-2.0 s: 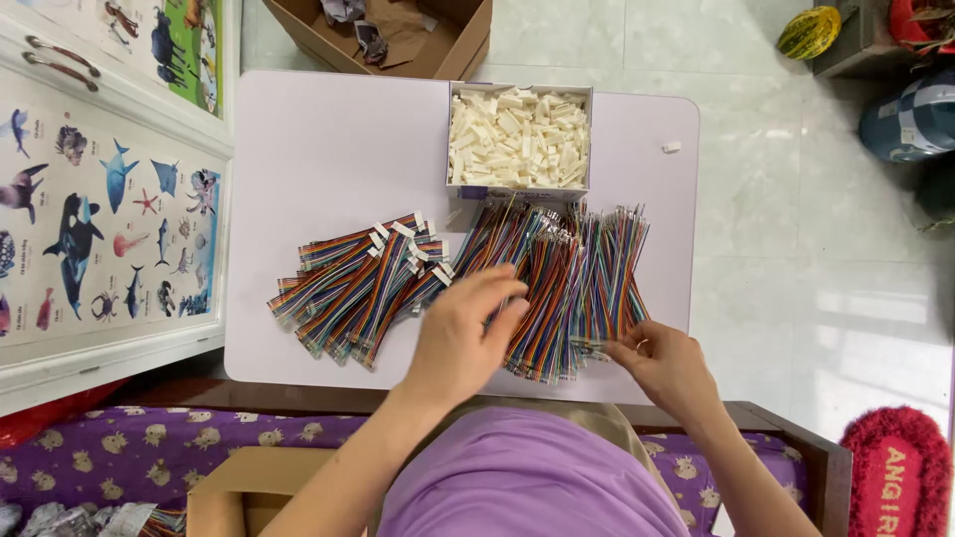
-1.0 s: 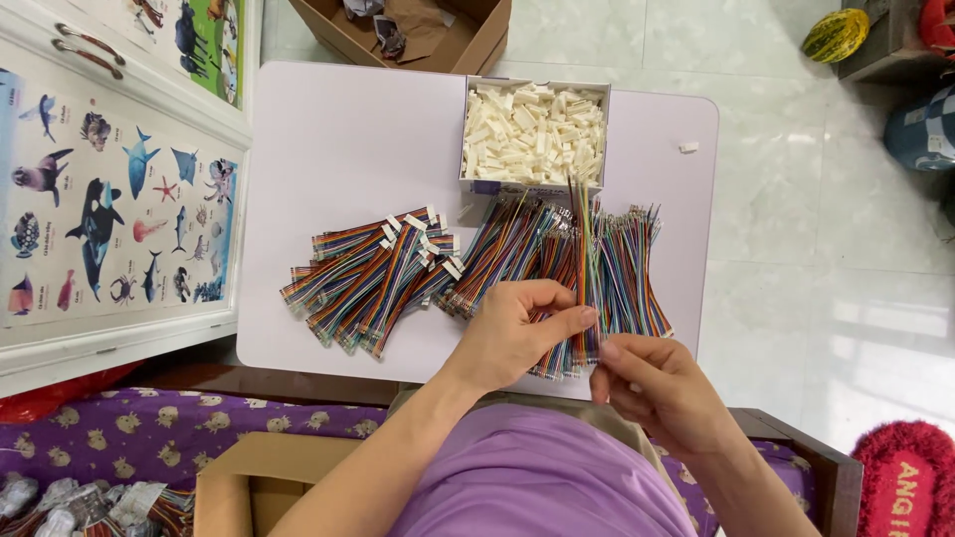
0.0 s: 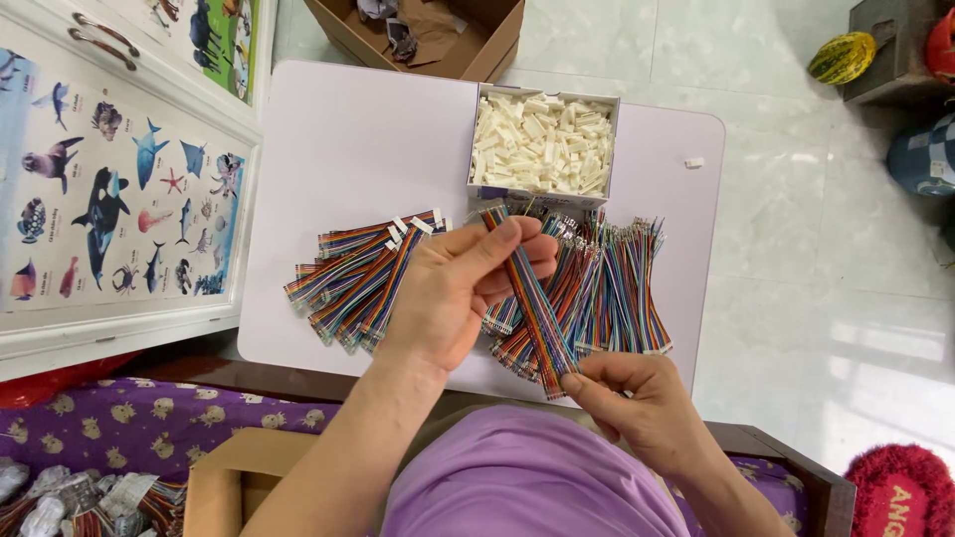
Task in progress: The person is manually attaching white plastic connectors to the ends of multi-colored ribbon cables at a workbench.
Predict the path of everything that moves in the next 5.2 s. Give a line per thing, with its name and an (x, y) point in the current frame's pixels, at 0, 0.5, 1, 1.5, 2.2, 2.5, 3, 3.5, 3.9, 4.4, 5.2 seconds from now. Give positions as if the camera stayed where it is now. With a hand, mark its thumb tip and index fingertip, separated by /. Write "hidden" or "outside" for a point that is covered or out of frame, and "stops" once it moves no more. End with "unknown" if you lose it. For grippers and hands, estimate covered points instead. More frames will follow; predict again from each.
rainbow ribbon cable: (530, 303) (533, 287) (521, 322) (524, 388) (482, 378) (486, 400) (488, 400) (386, 358) (378, 370) (389, 389) (453, 368)
left hand: (504, 230)/(531, 232) (559, 328)/(573, 333) (504, 248)/(532, 251) (557, 339)/(569, 344) (529, 334)/(541, 342) (537, 369)/(546, 376) (527, 373)/(537, 378) (406, 306)/(419, 311) (396, 317)/(411, 321) (423, 345)/(434, 351) (499, 339)/(511, 345)
right hand: (572, 376)/(563, 391) (563, 355)/(580, 390) (561, 389)/(551, 409) (578, 292)/(544, 307) (573, 324)/(558, 305) (558, 334)/(544, 311) (555, 361)/(530, 354) (467, 361)/(470, 354) (448, 355)/(451, 322) (448, 359)/(456, 357) (527, 317)/(505, 299)

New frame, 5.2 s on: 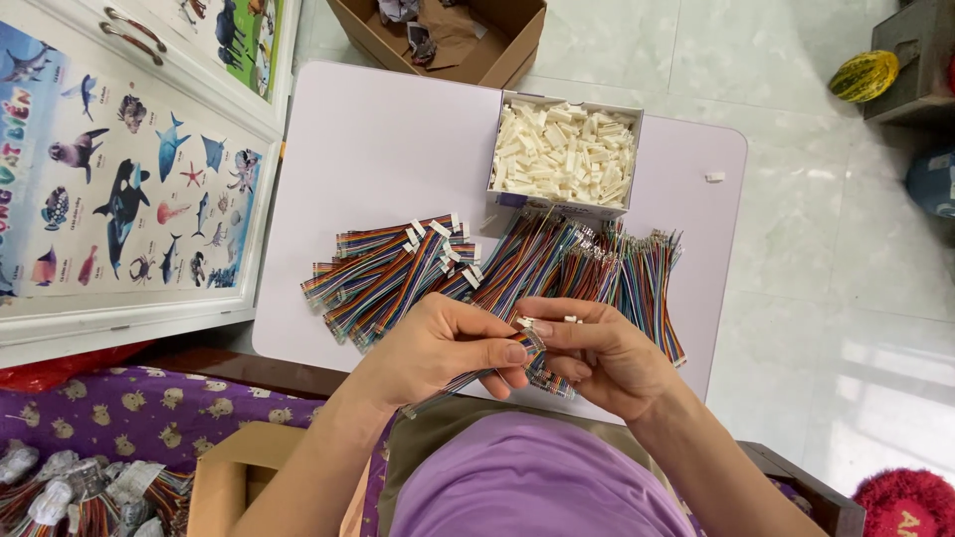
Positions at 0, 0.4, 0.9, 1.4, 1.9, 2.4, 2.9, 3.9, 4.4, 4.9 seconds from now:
rainbow ribbon cable: (469, 374) (470, 382) (450, 392) (446, 388) (438, 392) (439, 395) (436, 393) (486, 345) (455, 342) (457, 339)
white plastic connector: (525, 321) (524, 334) (539, 352) (536, 347) (535, 352) (529, 345) (523, 350) (524, 329) (539, 313) (541, 314)
left hand: (516, 347)/(527, 354) (518, 352)/(528, 354) (518, 368)/(519, 381) (517, 361)/(519, 374) (513, 366)/(515, 382) (515, 368)/(519, 378) (512, 368)/(519, 375) (513, 349)/(506, 366) (518, 348)/(516, 332) (517, 353)/(517, 331)
right hand: (544, 326)/(521, 307) (541, 342)/(520, 323) (557, 357)/(539, 349) (553, 351)/(539, 343) (552, 356)/(538, 348) (549, 353)/(534, 347) (538, 360)/(526, 352) (532, 337)/(526, 334) (550, 318)/(546, 315) (555, 319)/(551, 315)

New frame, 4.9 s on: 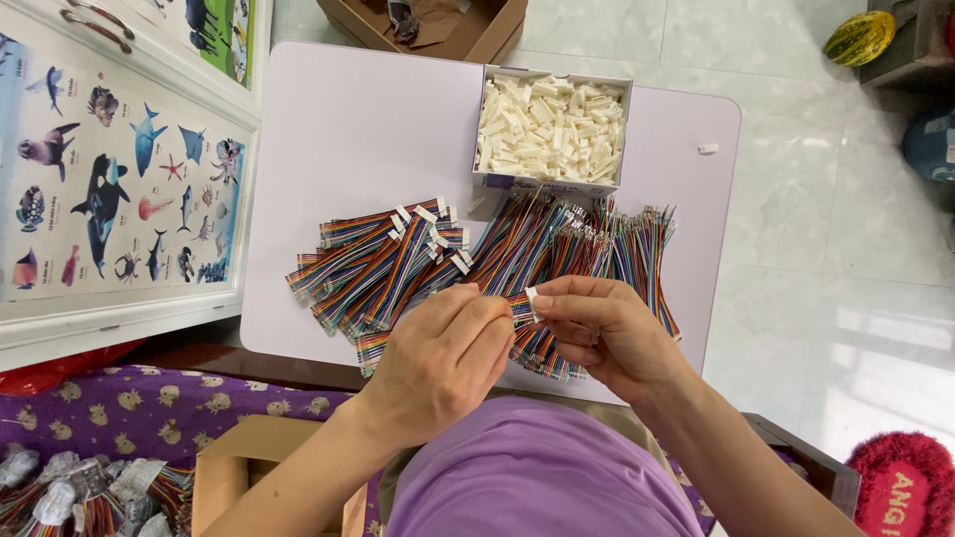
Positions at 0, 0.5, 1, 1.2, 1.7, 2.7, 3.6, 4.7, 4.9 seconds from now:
rainbow ribbon cable: (445, 328) (408, 277) (398, 278) stops
rainbow ribbon cable: hidden hidden (524, 266) (525, 274) (506, 294) (494, 363) (473, 370) (474, 384) (449, 390)
white plastic connector: (531, 298) (489, 272) (453, 249) stops
left hand: (508, 340)/(507, 317) (439, 260)/(429, 245) (500, 314)/(496, 297) (514, 338)/(502, 323) (518, 336)/(538, 338) (516, 287)/(535, 289) (517, 314)/(532, 327) (521, 352)/(535, 355) (514, 360)/(521, 369)
right hand: (547, 302)/(543, 298) (580, 256)/(559, 269) (540, 300)/(519, 319) (530, 312)/(529, 340) (523, 380)/(530, 402) (558, 326)/(530, 333) (552, 287)/(523, 306) (540, 330)/(522, 318) (554, 345)/(535, 333)

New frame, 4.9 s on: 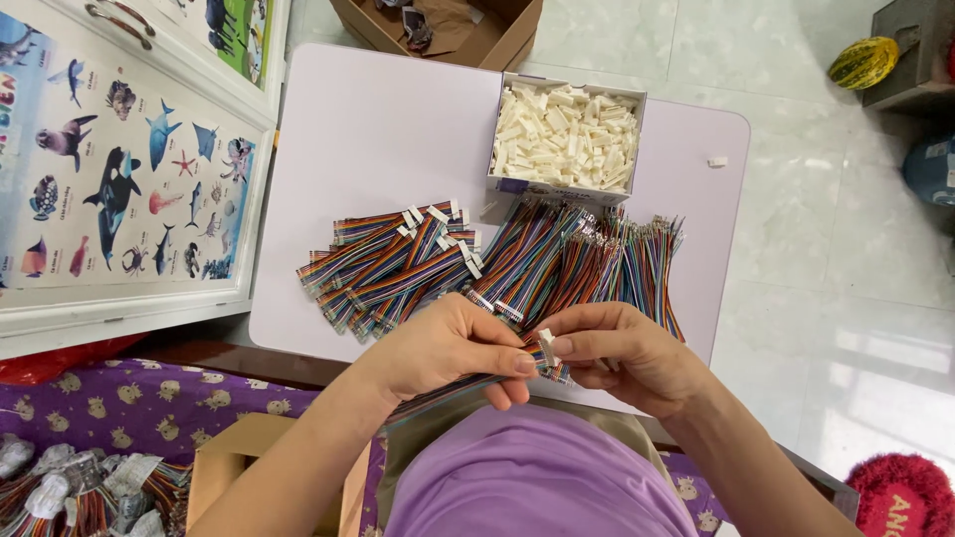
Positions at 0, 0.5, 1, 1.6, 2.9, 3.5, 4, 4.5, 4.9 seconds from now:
rainbow ribbon cable: (460, 388) (460, 378) (455, 381) (459, 369) (408, 284) stops
rainbow ribbon cable: hidden hidden hidden hidden (587, 298) (599, 303) (549, 288) (512, 326) (515, 378)
white plastic connector: (546, 343) (549, 344) (542, 331) (529, 345) (464, 259) stops
left hand: (526, 359)/(532, 369) (526, 355)/(527, 368) (526, 355)/(523, 364) (518, 354)/(511, 375) (517, 364)/(534, 338) (576, 397)/(571, 370) (558, 379)/(583, 367) (505, 257)/(527, 258) (562, 337)/(572, 346)
right hand: (563, 348)/(545, 336) (565, 345)/(544, 334) (552, 341)/(541, 332) (533, 350)/(528, 343) (579, 333)/(584, 358) (589, 356)/(595, 402) (557, 387)/(566, 419) (532, 414)/(546, 440) (577, 288)/(554, 315)

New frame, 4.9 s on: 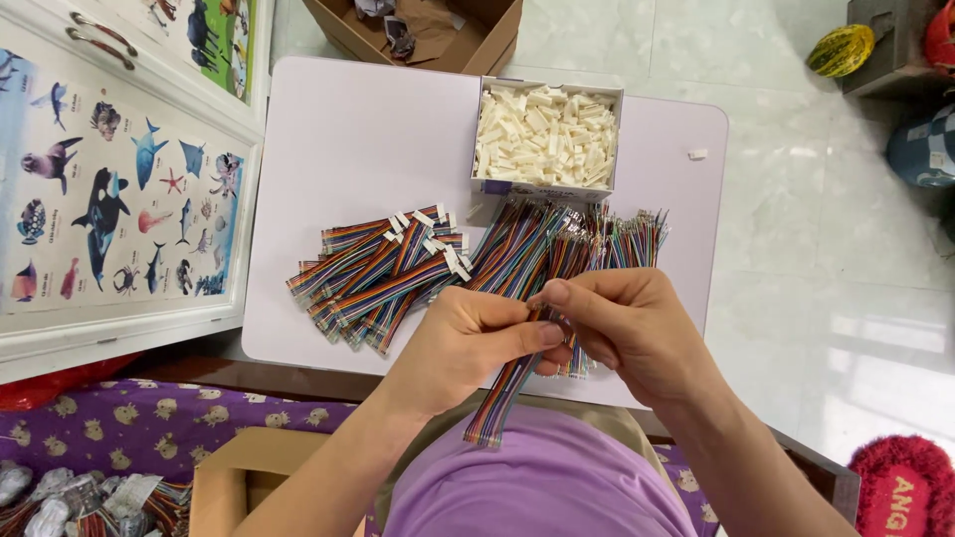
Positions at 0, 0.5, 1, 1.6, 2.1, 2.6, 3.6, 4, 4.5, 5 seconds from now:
rainbow ribbon cable: (507, 377) (497, 384) (482, 378) (483, 390) (485, 408) (453, 401) (453, 390) (475, 380) (496, 331) (493, 332)
white plastic connector: hidden hidden hidden (554, 319) (533, 356) (544, 355) (528, 344) (536, 347) (537, 315) (528, 316)
left hand: (551, 334)/(562, 343) (548, 329)/(563, 341) (531, 316)/(548, 332) (528, 348)/(541, 356) (538, 382)/(546, 391) (522, 376)/(523, 393) (525, 365)/(525, 376) (520, 358)/(519, 380) (524, 332)/(516, 355) (525, 340)/(511, 352)
right hand: (565, 286)/(544, 314) (549, 294)/(527, 308) (557, 286)/(532, 310) (560, 322)/(541, 284) (549, 353)/(529, 342) (556, 354)/(541, 354) (539, 357)/(531, 347) (544, 351)/(539, 345) (547, 323)/(538, 321) (539, 326)/(530, 322)

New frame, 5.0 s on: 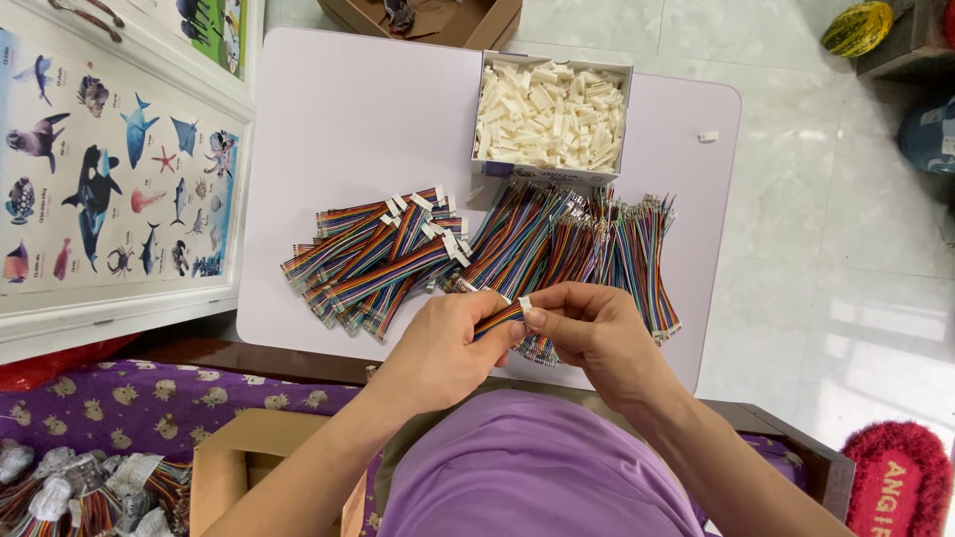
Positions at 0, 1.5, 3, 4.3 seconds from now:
rainbow ribbon cable: (489, 322) (398, 269) stops
rainbow ribbon cable: hidden (517, 274) (476, 369) (452, 392)
white plastic connector: (525, 306) (466, 258) stops
left hand: (522, 330)/(508, 342) (526, 342)/(542, 342) (523, 304)/(539, 321) (516, 355)/(521, 374)
right hand: (537, 315)/(528, 310) (524, 375)/(534, 396) (545, 275)/(521, 290) (555, 340)/(530, 330)

